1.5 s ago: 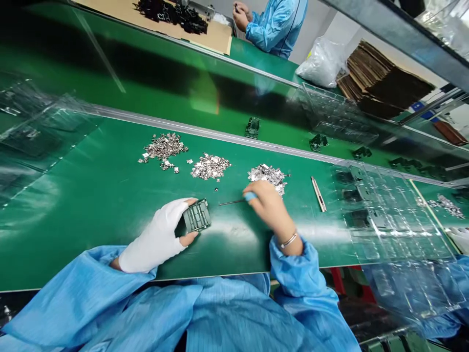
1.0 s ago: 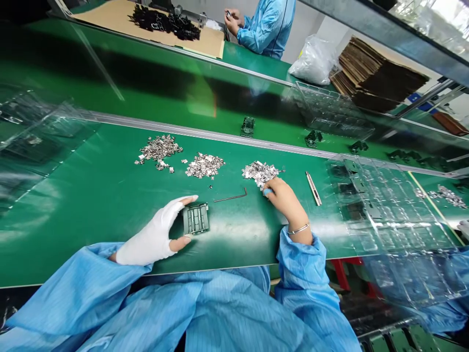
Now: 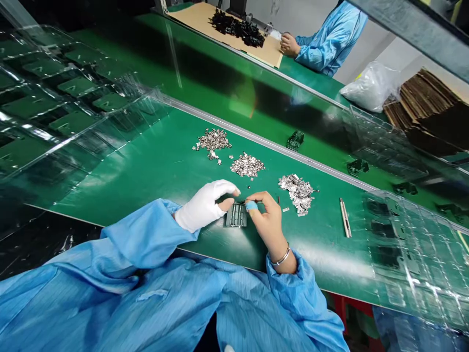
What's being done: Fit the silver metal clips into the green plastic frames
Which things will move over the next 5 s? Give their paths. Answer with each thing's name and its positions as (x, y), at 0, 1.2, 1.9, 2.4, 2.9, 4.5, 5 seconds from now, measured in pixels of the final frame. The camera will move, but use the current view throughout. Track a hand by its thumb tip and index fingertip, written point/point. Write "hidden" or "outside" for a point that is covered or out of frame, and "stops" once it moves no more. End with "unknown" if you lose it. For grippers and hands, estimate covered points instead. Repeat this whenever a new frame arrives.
green plastic frame: (235, 215) (233, 215) (246, 208) (210, 90) hidden (232, 106) (232, 106)
left hand: (236, 200)/(237, 199) (240, 202)/(239, 200) (240, 219)/(243, 194) (210, 97)/(201, 85) (220, 89)/(214, 79) unknown
right hand: (250, 205)/(245, 204) (243, 208)/(241, 201) (244, 208)/(246, 190) (243, 216)/(244, 191) (248, 214)/(242, 195) (233, 217)/(232, 207) (228, 219)/(229, 198)

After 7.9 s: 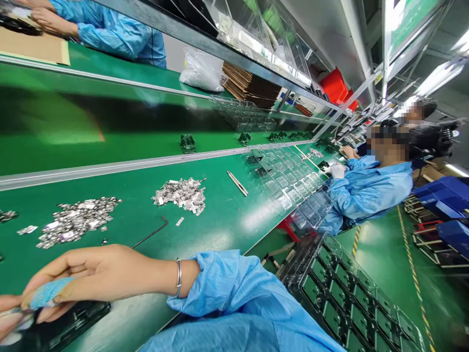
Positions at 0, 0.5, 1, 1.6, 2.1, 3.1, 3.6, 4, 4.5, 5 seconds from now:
green plastic frame: (62, 325) (62, 325) (75, 303) (87, 298) (84, 303) (84, 287) (69, 296) (77, 291) (66, 318) (49, 326)

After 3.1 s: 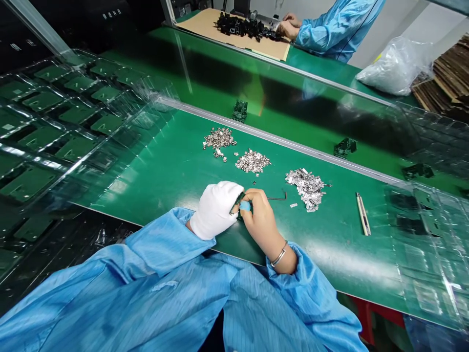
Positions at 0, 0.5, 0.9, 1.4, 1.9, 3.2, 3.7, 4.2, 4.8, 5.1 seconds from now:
green plastic frame: (239, 203) (236, 203) (239, 204) (230, 213) (228, 211) (230, 205) (230, 211) (227, 216) (235, 203) (231, 203)
thin black hex key: (276, 198) (276, 198) (276, 198) (276, 198) (276, 198) (276, 198) (276, 198) (276, 198) (276, 198) (266, 198)
left hand: (238, 200)/(240, 194) (236, 200)/(243, 193) (239, 204)/(243, 194) (230, 203)/(232, 203) (225, 196)/(229, 186) (233, 209)/(235, 192) (234, 209)/(237, 197) (229, 202)/(227, 204) (230, 211)/(231, 186) (223, 213)/(227, 189)
right hand: (247, 207)/(241, 205) (248, 207)/(243, 205) (250, 202)/(245, 200) (241, 209)/(233, 202) (267, 177)/(260, 175) (245, 202)/(241, 204) (245, 206)/(238, 205) (239, 209)/(232, 208) (255, 201)/(248, 198) (265, 202)/(256, 201)

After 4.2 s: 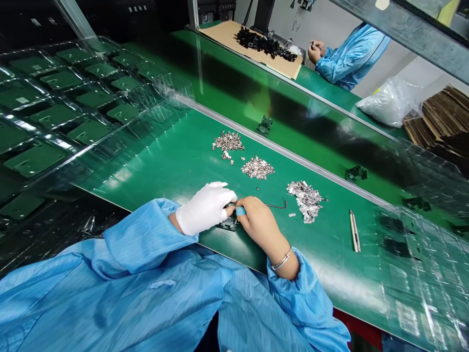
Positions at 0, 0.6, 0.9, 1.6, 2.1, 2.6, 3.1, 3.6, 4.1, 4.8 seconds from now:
green plastic frame: (229, 217) (238, 205) (234, 204) (234, 206) (235, 204) (240, 197) (238, 206) (245, 210) (238, 207) (232, 206)
thin black hex key: (275, 206) (275, 206) (267, 204) (246, 200) (246, 197) (253, 199) (265, 203) stops
left hand: (233, 204)/(230, 205) (233, 212)/(237, 188) (225, 214)/(232, 191) (223, 214)/(232, 193) (224, 213)/(231, 193) (230, 217)/(233, 183) (230, 216)/(238, 193) (240, 210)/(240, 205) (237, 196)/(241, 191) (235, 197)/(241, 196)
right hand: (242, 212)/(235, 209) (257, 206)/(251, 202) (265, 208)/(257, 206) (255, 215)/(245, 211) (254, 218)/(244, 216) (246, 209)/(245, 206) (302, 215)/(295, 214) (271, 211)/(266, 210) (254, 204)/(248, 203) (242, 202)/(237, 200)

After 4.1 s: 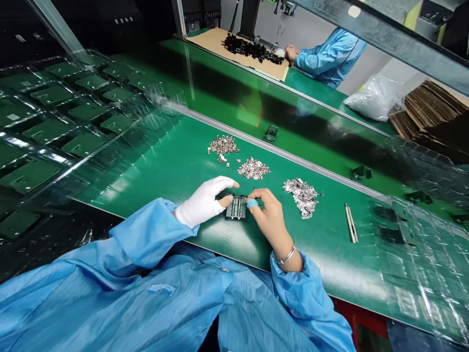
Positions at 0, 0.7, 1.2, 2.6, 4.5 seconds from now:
green plastic frame: (236, 207) (232, 209) (232, 209) (233, 128) (224, 111)
left hand: (234, 197)/(239, 192) (232, 198)/(239, 197) (231, 197)/(238, 197) (229, 134)/(226, 122) unknown
right hand: (251, 204)/(246, 203) (240, 202)/(235, 201) (241, 203)/(238, 202) (250, 207)/(255, 186) (227, 223)/(227, 194)

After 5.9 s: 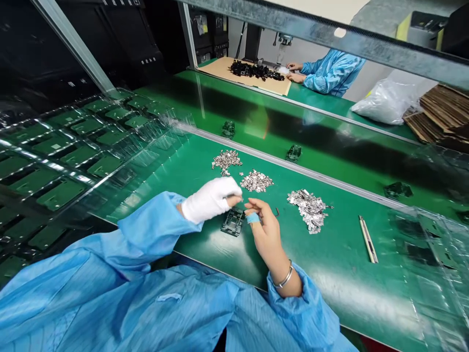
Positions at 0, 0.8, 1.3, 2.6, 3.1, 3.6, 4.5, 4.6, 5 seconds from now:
green plastic frame: (233, 223) (231, 221) (232, 223) (237, 220) (234, 227) (228, 230) (228, 235) (228, 235) (229, 228)
left hand: (240, 195)/(237, 198) (231, 233)/(234, 208) (234, 228)/(239, 212) (236, 218)/(239, 212) (232, 223)/(239, 213) (227, 217)/(233, 214) (240, 215)/(238, 220) (240, 216)/(239, 219) (230, 231)/(232, 214)
right hand: (249, 216)/(246, 204) (251, 219)/(251, 220) (245, 222)/(240, 223) (247, 224)/(241, 222) (245, 225)/(237, 215) (242, 218)/(234, 214) (241, 220)/(240, 222) (241, 221)/(241, 223) (246, 228)/(244, 230)

